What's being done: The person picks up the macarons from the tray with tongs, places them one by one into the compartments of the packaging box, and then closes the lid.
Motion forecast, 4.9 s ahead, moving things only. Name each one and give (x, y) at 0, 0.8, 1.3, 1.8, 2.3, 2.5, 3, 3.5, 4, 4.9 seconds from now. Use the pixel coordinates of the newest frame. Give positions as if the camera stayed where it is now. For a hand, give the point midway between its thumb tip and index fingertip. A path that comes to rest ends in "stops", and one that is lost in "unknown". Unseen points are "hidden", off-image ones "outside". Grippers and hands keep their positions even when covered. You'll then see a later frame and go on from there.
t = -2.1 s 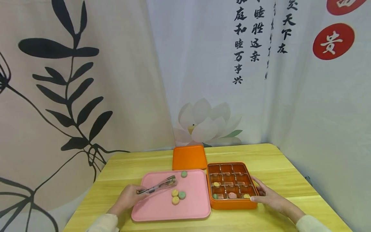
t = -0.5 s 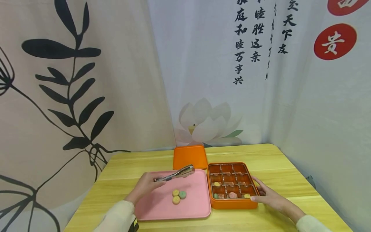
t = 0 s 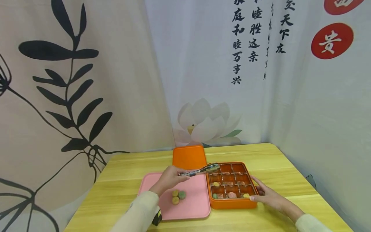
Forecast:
metal tongs: (199, 171) (209, 171) (198, 168) (186, 167) (172, 172) (167, 174) (168, 178) stops
green macaron: (215, 168) (229, 184) stops
left hand: (184, 178) (194, 179) (184, 175) (171, 174) (159, 178) (156, 179) (155, 184) (156, 185) stops

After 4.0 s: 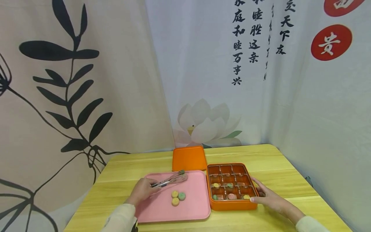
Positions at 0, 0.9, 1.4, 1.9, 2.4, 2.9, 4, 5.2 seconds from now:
metal tongs: (169, 180) (168, 180) (171, 177) (186, 173) (214, 172) (225, 173) (186, 175) (151, 194)
green macaron: (183, 175) (182, 175) (185, 172) (201, 169) (230, 169) (242, 185) stops
left hand: (156, 188) (155, 188) (158, 184) (173, 178) (199, 178) (209, 179) (172, 181) (137, 203)

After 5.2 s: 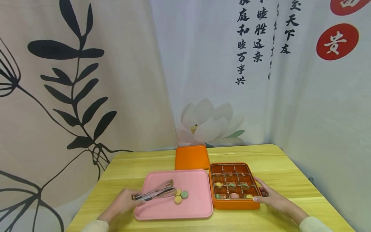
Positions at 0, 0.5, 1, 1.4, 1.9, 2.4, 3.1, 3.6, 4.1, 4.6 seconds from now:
metal tongs: (155, 192) (157, 192) (158, 193) (158, 193) (158, 192) (159, 188) (174, 177) (190, 169) (204, 167) (200, 164)
yellow macaron: (177, 192) (177, 192) (177, 192) (176, 189) (175, 187) (176, 183) (191, 172) (205, 165) (218, 165) (216, 173)
left hand: (141, 200) (144, 199) (143, 200) (144, 200) (144, 200) (146, 195) (161, 184) (176, 175) (188, 175) (186, 173)

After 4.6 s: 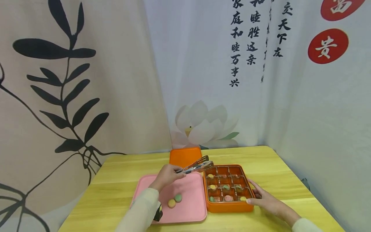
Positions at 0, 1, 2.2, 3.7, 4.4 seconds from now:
metal tongs: (194, 167) (162, 181) (151, 207) (151, 201) (166, 187)
yellow macaron: (172, 203) (172, 203) (172, 203) (169, 196) (183, 182)
left hand: (180, 176) (148, 187) (136, 214) (136, 210) (151, 194)

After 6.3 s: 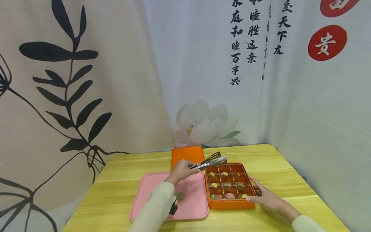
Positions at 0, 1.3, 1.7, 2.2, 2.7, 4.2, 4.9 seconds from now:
metal tongs: (208, 162) (169, 179) (165, 188) (163, 196) (162, 197) (188, 173) (220, 164)
green macaron: (180, 196) (180, 196) (180, 196) (180, 196) (179, 194) (203, 169) (234, 161)
left hand: (193, 172) (155, 187) (149, 196) (147, 201) (146, 204) (172, 180) (203, 170)

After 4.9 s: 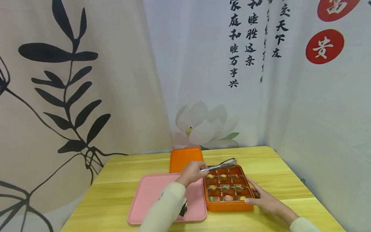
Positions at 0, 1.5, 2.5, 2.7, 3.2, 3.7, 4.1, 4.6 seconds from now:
metal tongs: (219, 166) (185, 155) (120, 160) (110, 166) (101, 176) (95, 182) (97, 184) (97, 184)
green macaron: (233, 163) (233, 176) stops
left hand: (201, 172) (171, 163) (110, 170) (102, 175) (92, 187) (90, 194) (92, 197) (91, 197)

